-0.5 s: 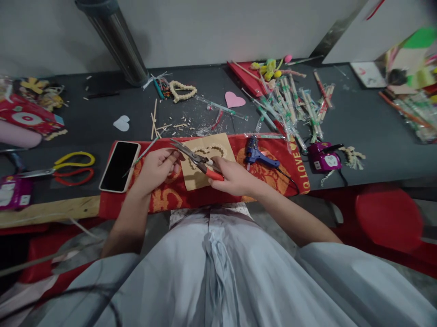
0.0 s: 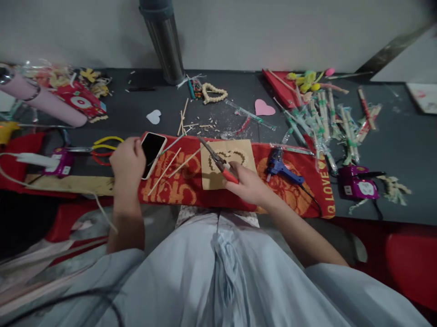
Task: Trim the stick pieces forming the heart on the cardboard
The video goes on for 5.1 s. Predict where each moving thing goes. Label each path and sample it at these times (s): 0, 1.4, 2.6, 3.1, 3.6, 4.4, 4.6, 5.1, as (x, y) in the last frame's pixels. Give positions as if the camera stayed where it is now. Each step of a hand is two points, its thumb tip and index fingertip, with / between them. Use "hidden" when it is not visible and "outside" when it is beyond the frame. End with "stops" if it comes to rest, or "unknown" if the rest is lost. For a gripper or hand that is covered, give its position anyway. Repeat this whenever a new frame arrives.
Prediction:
red-handled pliers: (220, 163) (216, 162) (232, 161) (231, 164) (231, 166) (228, 153) (229, 154) (225, 155)
thin wooden stick: (185, 163) (187, 161) (207, 147) (208, 149) (206, 150) (203, 137) (201, 140) (203, 143)
scissors with yellow and red handles: (100, 150) (97, 135) stops
left hand: (139, 144)/(141, 142) (183, 151)/(186, 149) (206, 151)/(208, 158) (207, 152)/(204, 162) (211, 152)/(204, 163) (207, 139)/(207, 147) (209, 136)/(210, 147) (207, 145)/(205, 151)
right hand: (224, 181)/(226, 175) (223, 181)/(226, 171) (239, 183)/(237, 167) (238, 186)/(239, 174) (236, 184)/(242, 181) (234, 169)/(235, 160) (237, 170)/(237, 157) (231, 173)/(233, 163)

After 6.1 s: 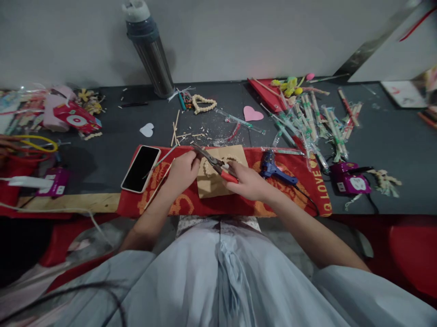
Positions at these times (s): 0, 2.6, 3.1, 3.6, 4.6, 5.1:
red-handled pliers: (216, 166) (241, 160) (232, 153) (222, 159) (227, 161) (218, 155)
thin wooden stick: hidden (188, 154) (188, 154) (188, 154) (207, 144) (198, 142)
left hand: (197, 159)/(198, 164) (45, 108)/(38, 110) unknown
right hand: (225, 182)/(225, 173) (233, 175)/(235, 165) (225, 172)/(228, 161) (221, 175)/(223, 162) (228, 175)/(230, 175) (223, 171)/(225, 162)

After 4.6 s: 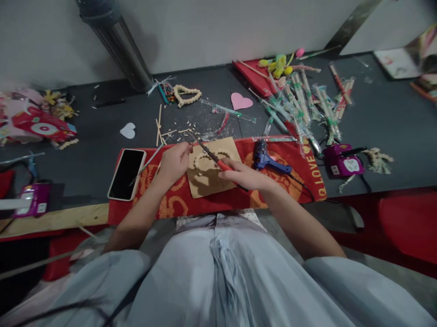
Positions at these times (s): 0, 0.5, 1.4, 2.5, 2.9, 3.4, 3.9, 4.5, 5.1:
red-handled pliers: (216, 159) (206, 154) (214, 150) (210, 160) (205, 167) (209, 166) (209, 165) (211, 167) (213, 165)
thin wooden stick: (193, 143) (183, 141) (184, 136) (182, 136) (183, 145) hidden hidden (188, 144) (189, 149)
left hand: (190, 148)/(190, 156) (186, 142)/(188, 151) (186, 135)/(188, 145) (184, 135)/(188, 143) (187, 146)/(189, 153) (187, 148)/(186, 156) (187, 147)/(186, 156) (194, 145)/(190, 154) (188, 154)/(190, 157)
right hand: (218, 174)/(220, 173) (213, 171)/(215, 160) (217, 163)/(222, 161) (216, 171)/(215, 170) (214, 176)/(212, 175) (213, 187)/(216, 176) (216, 183)/(218, 177) (214, 185)/(215, 175) (220, 178)/(223, 173)

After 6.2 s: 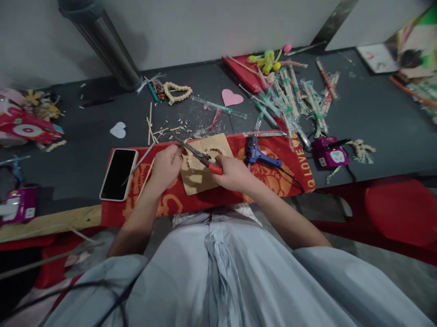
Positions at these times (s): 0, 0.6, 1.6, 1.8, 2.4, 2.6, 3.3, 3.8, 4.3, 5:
red-handled pliers: (204, 160) (204, 161) (204, 156) (204, 155) (201, 155) (201, 155) (205, 148) (203, 150) (202, 156) (198, 165)
thin wooden stick: (180, 149) (177, 149) (177, 144) (175, 140) (173, 138) (173, 138) (176, 139) (172, 139) (170, 140) hidden
left hand: (182, 149)/(179, 161) (184, 145)/(178, 161) (182, 140)/(180, 149) (179, 135)/(179, 147) (178, 137)/(178, 142) (175, 142)/(178, 147) (177, 136)/(182, 145) (174, 132)/(178, 143) (174, 133)/(178, 143) (177, 147)/(182, 154)
right hand: (213, 173)/(216, 169) (213, 173)/(215, 170) (209, 170)/(214, 165) (206, 171)/(209, 165) (204, 166)/(210, 163) (205, 167)/(210, 162) (207, 159)/(213, 161) (211, 153)/(215, 159) (211, 166)/(211, 165) (205, 172)/(210, 175)

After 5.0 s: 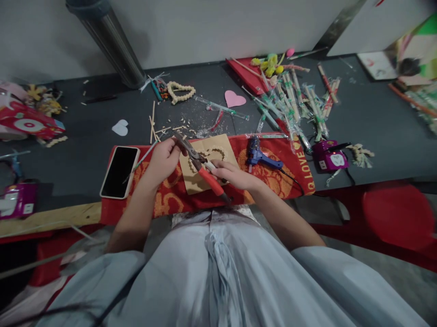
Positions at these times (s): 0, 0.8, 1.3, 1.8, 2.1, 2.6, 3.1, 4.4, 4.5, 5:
red-handled pliers: (201, 164) (201, 163) (202, 163) (206, 159) stops
left hand: (181, 146)/(185, 153) (178, 146)/(179, 154) (188, 141)/(185, 149) (182, 145)/(182, 145) (179, 147)/(184, 150) (181, 145)/(185, 151) stops
right hand: (208, 171)/(212, 175) (205, 180)/(213, 174) (203, 180)/(207, 165) (212, 172)/(212, 163) (213, 174)/(212, 166) (214, 174)/(214, 167) (214, 174)/(215, 168) (214, 172)/(213, 162) (214, 172)/(213, 161) (214, 168)/(215, 165)

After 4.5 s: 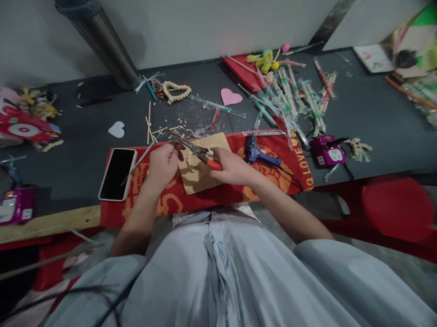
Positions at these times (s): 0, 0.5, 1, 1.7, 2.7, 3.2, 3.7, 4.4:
red-handled pliers: (204, 157) (205, 156) (201, 152) (199, 156) (200, 163) (198, 166) (202, 168) (204, 163)
thin wooden stick: hidden (178, 144) (172, 136) (170, 141) (174, 136) hidden hidden (179, 141)
left hand: (177, 148)/(181, 155) (179, 146)/(182, 155) (175, 136)/(181, 145) (184, 140)/(181, 146) (174, 142)/(181, 149) (179, 147)/(190, 147) (185, 144)/(189, 150) (183, 144)/(185, 152)
right hand: (211, 171)/(210, 160) (212, 167)/(213, 165) (204, 163)/(214, 161) (211, 154)/(212, 162) (204, 182)/(212, 171) (209, 174)/(215, 174) (205, 167)/(215, 174) (211, 179)/(212, 171)

